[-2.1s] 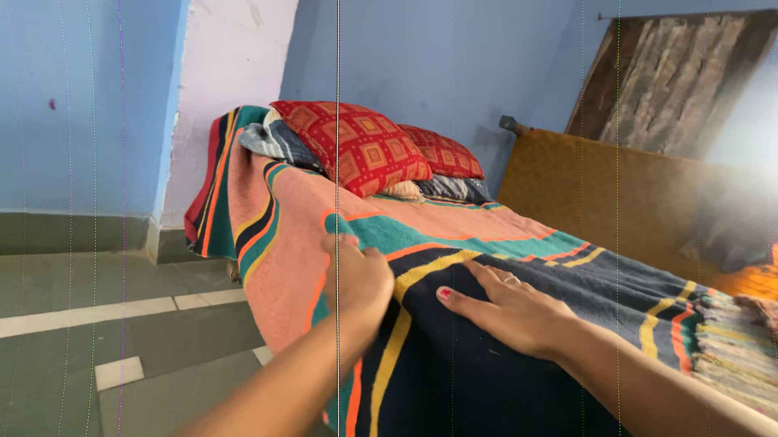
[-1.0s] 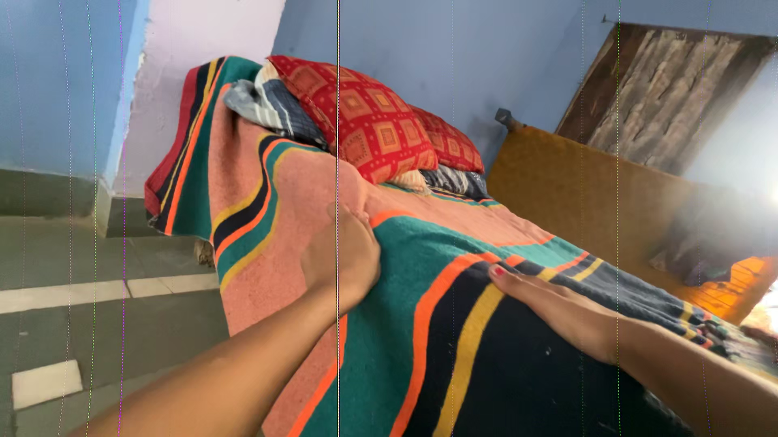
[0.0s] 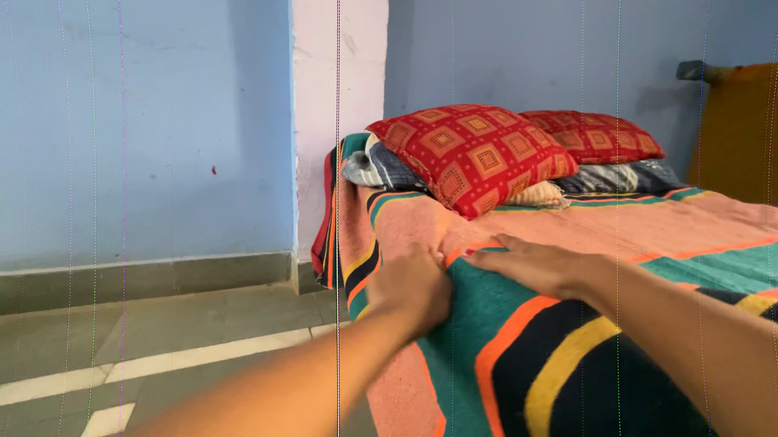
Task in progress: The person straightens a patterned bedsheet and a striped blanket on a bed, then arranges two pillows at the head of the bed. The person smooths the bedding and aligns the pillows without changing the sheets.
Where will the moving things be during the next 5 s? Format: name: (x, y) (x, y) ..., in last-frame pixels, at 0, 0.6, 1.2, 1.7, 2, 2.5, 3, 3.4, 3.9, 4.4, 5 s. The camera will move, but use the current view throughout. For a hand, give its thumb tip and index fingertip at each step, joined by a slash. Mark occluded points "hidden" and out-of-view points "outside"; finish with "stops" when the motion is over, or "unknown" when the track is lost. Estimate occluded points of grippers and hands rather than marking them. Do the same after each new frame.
striped blanket: (571, 328) (551, 317) (574, 293) (583, 318) (578, 328) (582, 331) (535, 300) (539, 302) (497, 275) (564, 222) (571, 207)
left hand: (433, 258)/(417, 266) (429, 218)/(413, 225) (434, 210)/(440, 216) (451, 197)/(443, 205) (458, 210)/(449, 209) (459, 214)/(455, 222) (415, 201)/(423, 216) (419, 207)/(410, 238) (407, 222)/(410, 238) (344, 218)/(336, 232) (353, 154)/(347, 162)
right hand: (469, 262)/(494, 241) (461, 241)/(467, 246) (519, 279)/(546, 276) (487, 203)/(514, 213) (470, 221)/(505, 218) (498, 234)/(522, 231) (515, 232)/(534, 224) (510, 231)/(519, 234) (487, 235)/(516, 221) (414, 224)/(456, 201) (390, 207)/(400, 171)

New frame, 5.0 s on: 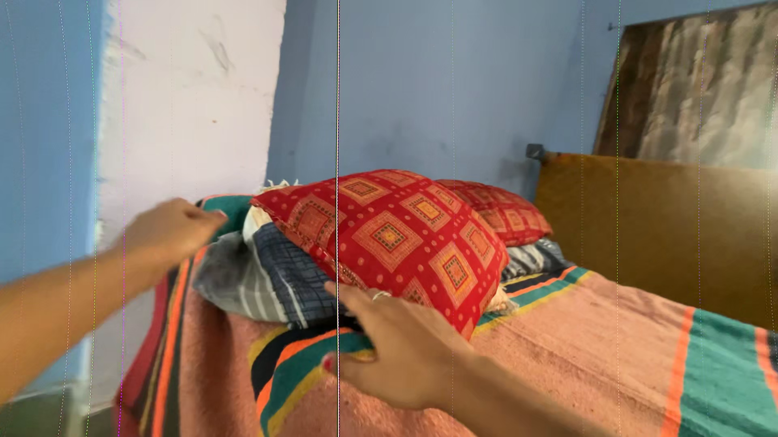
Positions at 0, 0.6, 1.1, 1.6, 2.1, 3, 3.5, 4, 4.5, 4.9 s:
striped blanket: (608, 358) (606, 344) (572, 333) (533, 325) (522, 321) (629, 353) (760, 407) (776, 405) (748, 383) (714, 378)
left hand: (228, 222)/(212, 231) (252, 213)/(253, 238) (298, 227)/(275, 219) (281, 211)/(266, 229) (255, 218)/(254, 238) (397, 199)/(392, 197) (552, 396)/(528, 354) (520, 357)/(523, 342) (552, 383)/(529, 366) (516, 327)/(507, 330)
right hand: (332, 366)/(340, 283) (295, 299)/(310, 231) (292, 303)/(292, 240) (293, 324)/(311, 261) (298, 322)/(308, 266) (459, 355)/(466, 284) (599, 433)/(626, 427) (600, 406)/(649, 355) (596, 401)/(642, 363) (611, 401)/(654, 368)

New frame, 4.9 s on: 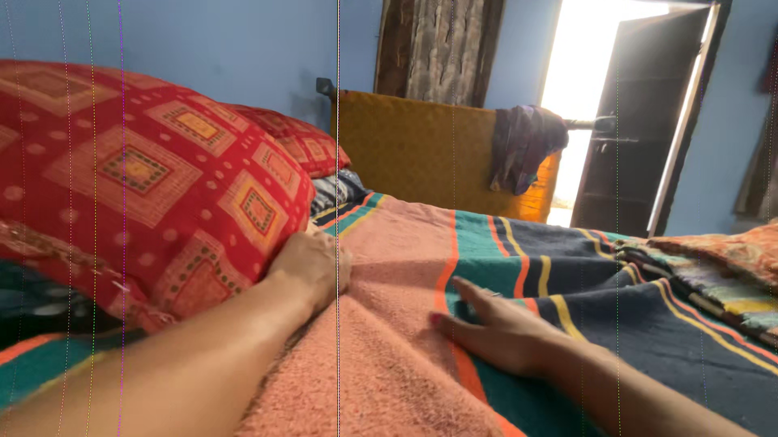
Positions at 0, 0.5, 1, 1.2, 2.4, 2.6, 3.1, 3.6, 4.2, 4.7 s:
striped blanket: (498, 273) (496, 269) (490, 266) (499, 275) (532, 325) (529, 354) (639, 377) outside stops
left hand: (338, 268)/(330, 273) (339, 289)/(324, 262) (363, 300)/(343, 258) (352, 285)/(352, 272) (460, 322)/(461, 311) (451, 358)/(454, 333) outside outside unknown
right hand: (429, 318)/(457, 276) (429, 329)/(449, 305) (433, 325)/(451, 296) (445, 338)/(458, 310) (634, 364)/(642, 359) (648, 389)/(650, 382) outside unknown

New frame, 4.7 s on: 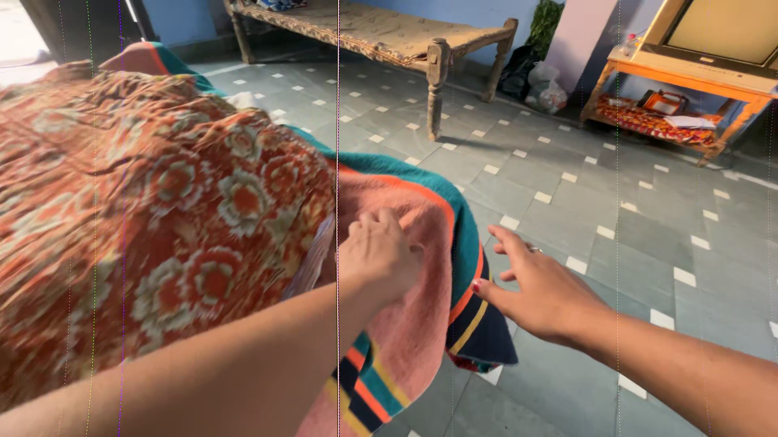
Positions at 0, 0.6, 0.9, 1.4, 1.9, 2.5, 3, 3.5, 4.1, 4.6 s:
striped blanket: (413, 303) (413, 283) (406, 262) hidden hidden hidden hidden hidden hidden hidden
left hand: (417, 248)/(384, 222) (404, 209)/(391, 193) (379, 206)/(393, 186) (370, 165)/(376, 157) (304, 14)/(312, 4) outside outside outside outside outside
right hand: (472, 289)/(494, 226) (466, 278)/(476, 230) (469, 251)/(481, 248) (507, 172)/(486, 165) (394, 21)/(369, 23) outside outside outside outside outside

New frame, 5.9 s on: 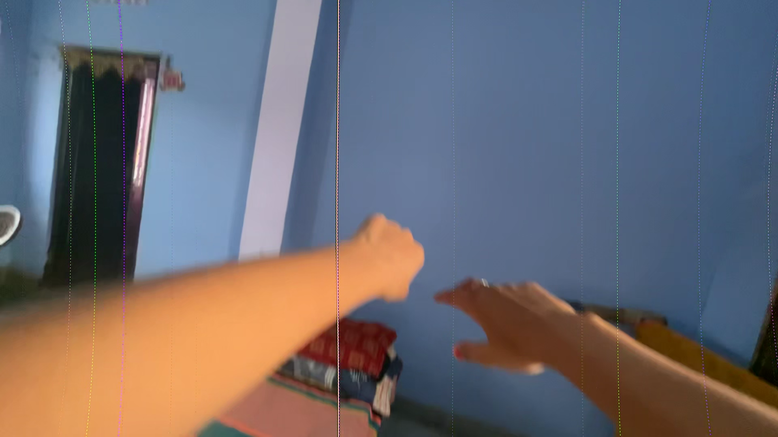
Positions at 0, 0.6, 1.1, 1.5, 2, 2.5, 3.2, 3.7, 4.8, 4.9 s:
red patterned pillow: (353, 345) (353, 345) (353, 345) (353, 345) (353, 345) (353, 345) (316, 314) (302, 315) (288, 332) (288, 332)
blue leaf-print pillow: (344, 380) (344, 380) (344, 380) (344, 380) (344, 380) (344, 380) (344, 380) (344, 380) (293, 339) (290, 336)
left hand: (387, 286)/(387, 276) (384, 281)/(384, 270) (344, 278)/(342, 275) (301, 274)/(300, 271) (328, 287)/(328, 284) (312, 333)/(308, 331) (266, 349)/(250, 381) (238, 324)/(219, 340) (262, 358)/(247, 379) (264, 353)/(252, 375)
right hand: (453, 353)/(433, 289) (422, 321)/(405, 283) (389, 288)/(374, 267) (352, 283)/(342, 270) (365, 295)/(355, 282) (349, 321)/(340, 306) (324, 324)/(328, 310) (299, 333)/(308, 333) (308, 345)/(316, 320) (306, 338)/(317, 316)

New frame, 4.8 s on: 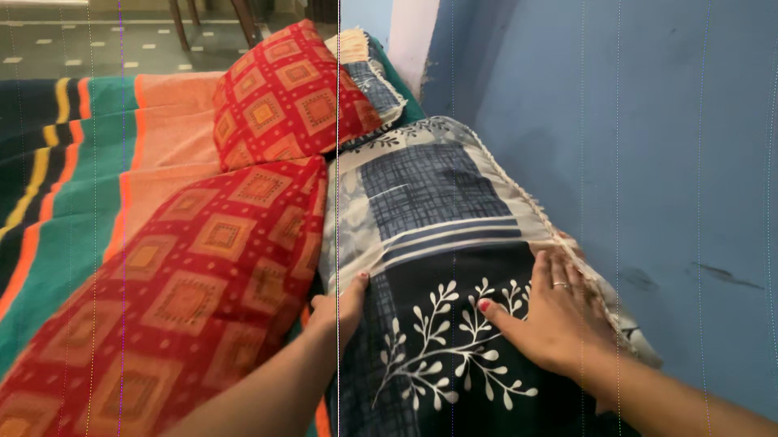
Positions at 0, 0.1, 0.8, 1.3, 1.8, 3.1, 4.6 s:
red patterned pillow: (286, 100) (286, 100) (286, 100) (286, 100) (254, 158) (252, 189) (142, 179)
blue leaf-print pillow: (371, 87) (371, 87) (371, 87) (371, 87) (371, 87) (352, 131) (155, 109)
blue leaf-print pillow: (450, 267) (441, 257) (119, 294) (168, 348) (229, 313) hidden hidden
left hand: (365, 270)/(332, 289) (362, 263)/(335, 290) (11, 125)/(1, 138) (164, 339)/(134, 325) (231, 210)/(218, 228) (158, 164)/(176, 181) (93, 167)/(167, 189)
right hand: (483, 304)/(550, 249) (487, 283)/(561, 240) (413, 184)/(430, 201) (342, 203)/(381, 206) (344, 153)/(386, 161) (387, 186)/(372, 168) (209, 136)/(231, 156)

